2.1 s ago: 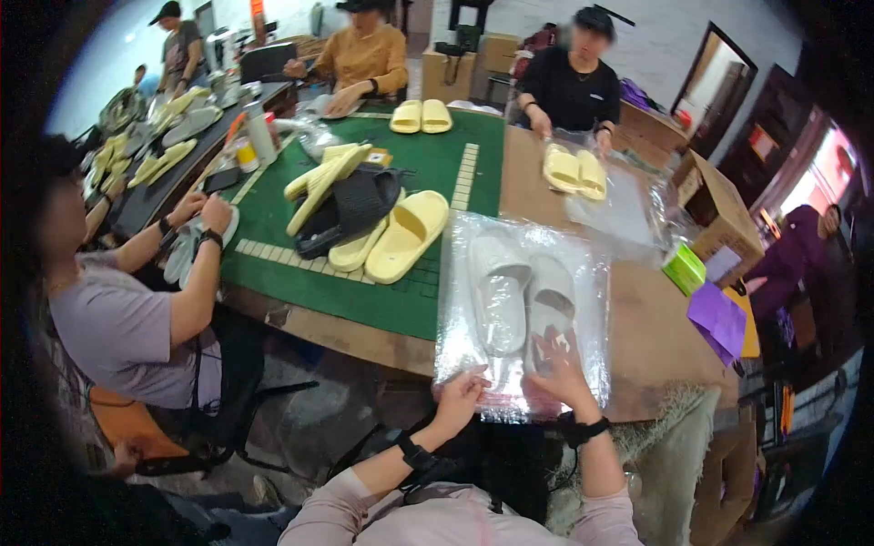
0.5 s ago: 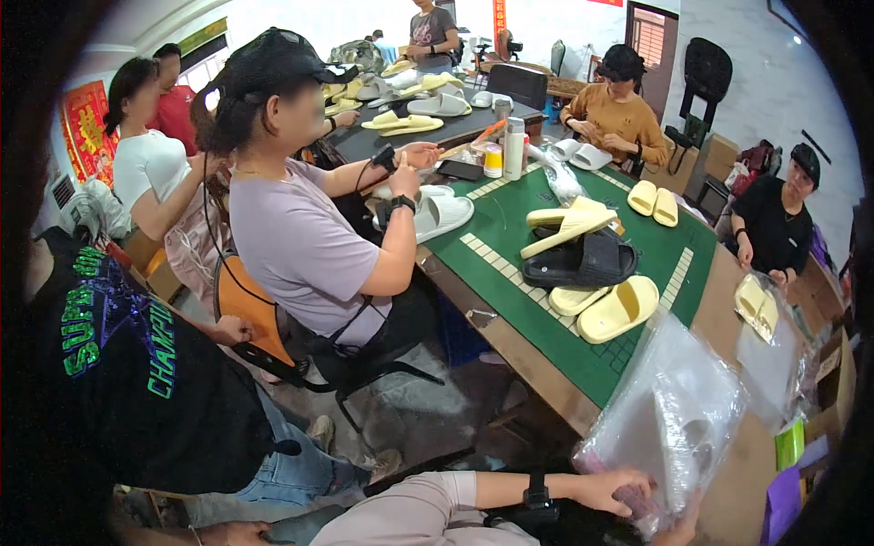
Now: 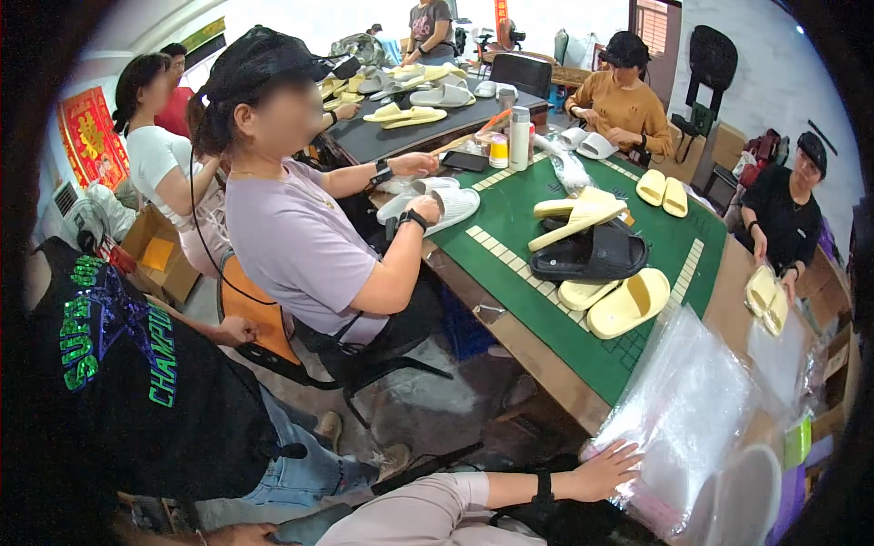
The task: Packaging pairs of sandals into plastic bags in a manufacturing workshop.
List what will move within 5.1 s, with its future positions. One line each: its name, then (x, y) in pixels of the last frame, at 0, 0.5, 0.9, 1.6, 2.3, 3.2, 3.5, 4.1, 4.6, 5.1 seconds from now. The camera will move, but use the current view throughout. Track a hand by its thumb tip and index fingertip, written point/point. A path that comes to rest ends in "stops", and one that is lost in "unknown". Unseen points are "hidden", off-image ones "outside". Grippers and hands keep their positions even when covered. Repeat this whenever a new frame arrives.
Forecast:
pair of gray sandals in a clear plastic bag: (683, 527) outside outside outside outside outside outside outside hidden hidden
left hand: (615, 497)/(639, 471) (609, 493)/(631, 471) (599, 481)/(621, 461) (595, 481)/(617, 461) (614, 501)/(637, 478) (628, 478)/(644, 463) (616, 480)/(638, 467) (617, 484)/(636, 464) (619, 494)/(642, 472) (621, 491)/(642, 467)

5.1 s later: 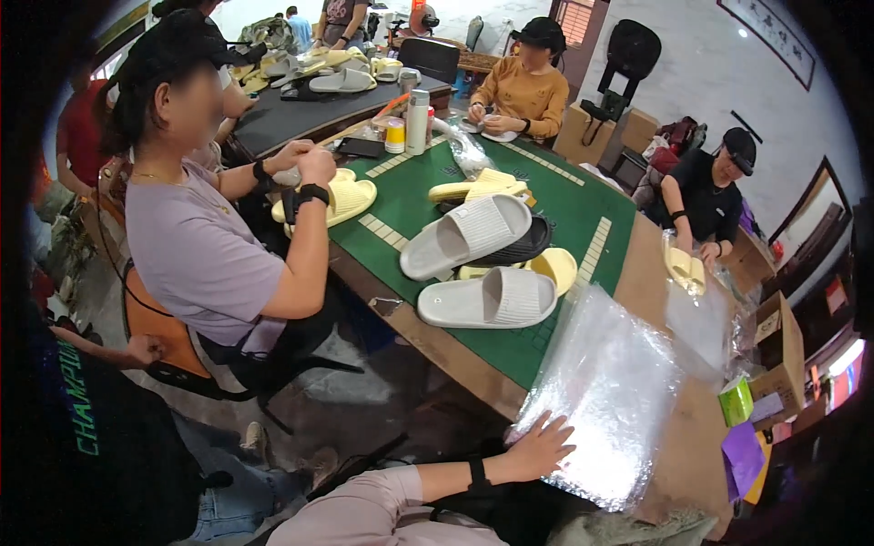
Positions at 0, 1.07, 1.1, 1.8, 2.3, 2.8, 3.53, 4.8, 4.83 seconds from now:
left hand: (554, 467)/(569, 441) (542, 443)/(557, 434) (542, 442)/(557, 433) (559, 524)/(575, 508) (549, 518)/(557, 507) (546, 510)/(552, 507) (548, 501)/(555, 500) (536, 447)/(543, 438) (536, 446)/(543, 438)
right hand: outside (559, 451)/(572, 433) (556, 452)/(568, 434) (532, 438)/(545, 422) (533, 433)/(546, 419) (533, 432)/(547, 419) (532, 433)/(544, 420) (465, 476)/(485, 464) (466, 476)/(488, 464)

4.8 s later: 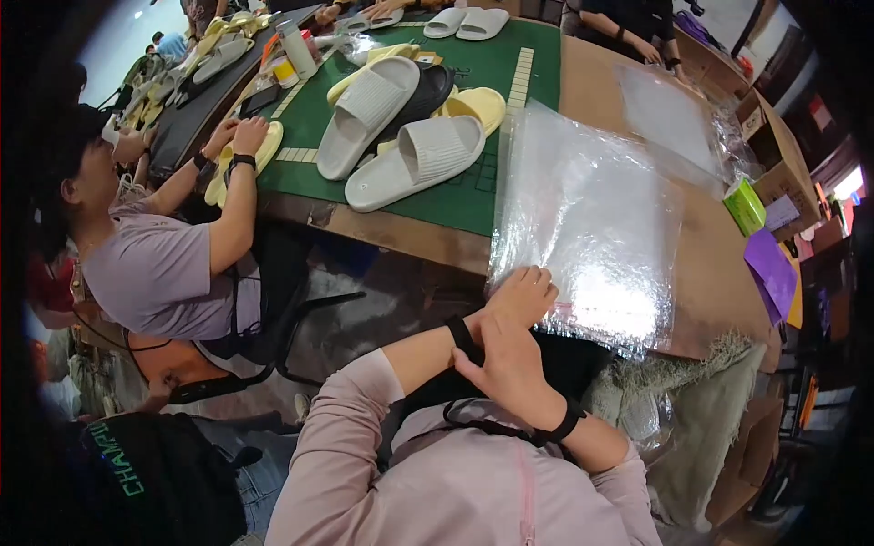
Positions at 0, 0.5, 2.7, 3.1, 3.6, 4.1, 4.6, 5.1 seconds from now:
left hand: (539, 300)/(544, 288) (544, 302)/(547, 290) (584, 370)/(593, 368) (583, 349)/(593, 344) (582, 358)/(593, 357) (579, 375)/(593, 367) (583, 358)/(591, 349) (589, 345)/(590, 338)
right hand: (460, 352)/(478, 332) (461, 351)/(478, 349) (540, 297)/(550, 270) (543, 304)/(552, 273) (542, 305)/(552, 271) (526, 307)/(550, 270) unknown

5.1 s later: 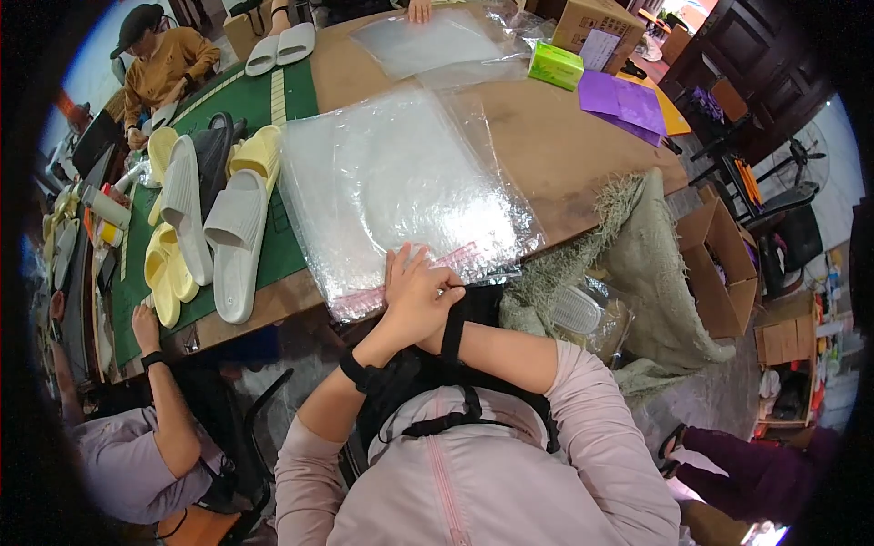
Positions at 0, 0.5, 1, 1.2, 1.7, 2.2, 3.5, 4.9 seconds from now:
left hand: (460, 295)/(458, 288) (443, 286)/(444, 278) (448, 322)/(455, 307) (453, 326)/(457, 312) (444, 332)/(455, 319) (447, 353)/(456, 328) (455, 359)/(474, 319) (393, 284)/(389, 266)

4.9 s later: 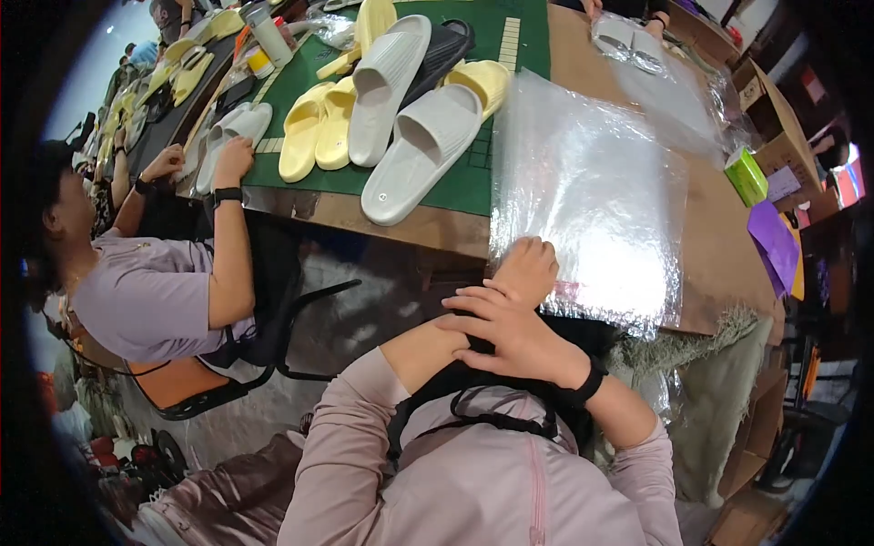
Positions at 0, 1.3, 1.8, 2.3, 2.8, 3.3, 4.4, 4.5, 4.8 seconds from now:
pair of light gray slide sandals: (406, 123) (406, 123) (406, 123) (406, 123) (413, 117) (419, 99) (558, 178) stops
left hand: (539, 277)/(544, 259) (545, 273)/(552, 255) (471, 198)/(473, 172) (413, 146)/(413, 108) (399, 133)/(408, 105) (406, 113)/(414, 84) (620, 411)/(618, 397) (610, 428)/(612, 415) (591, 462)/(596, 444)
right hand: (464, 355)/(445, 321) (566, 258)/(564, 226) (524, 256)/(533, 215) (512, 259)/(521, 220) (509, 260)/(519, 220) (507, 258)/(516, 219) (552, 294)/(525, 287) (544, 330)/(506, 329) (537, 372)/(482, 371)

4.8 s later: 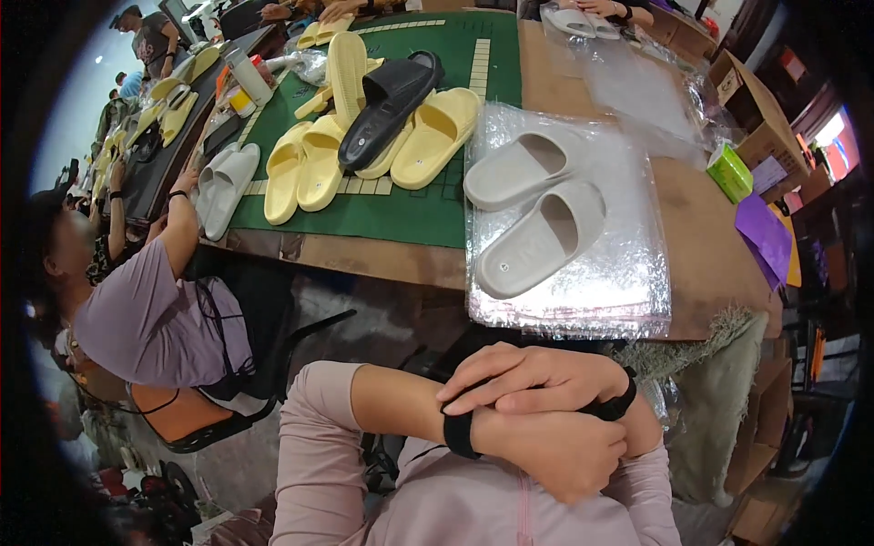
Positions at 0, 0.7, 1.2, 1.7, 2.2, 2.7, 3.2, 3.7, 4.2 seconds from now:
left hand: (575, 481)/(578, 464) (551, 513)/(568, 497) (552, 408)/(578, 381) (541, 421)/(571, 395) (550, 357)/(575, 329) (563, 391)/(592, 331) (548, 386)/(571, 340) (448, 382)/(459, 375) (532, 360)/(546, 343)
right hand: (504, 405)/(453, 405) (482, 421)/(443, 422) (457, 411)/(450, 397) (457, 378)/(458, 369) (473, 373)/(479, 370) (556, 257)/(560, 245) (488, 278)/(492, 259) (479, 312)/(487, 293) (448, 299)/(453, 250)

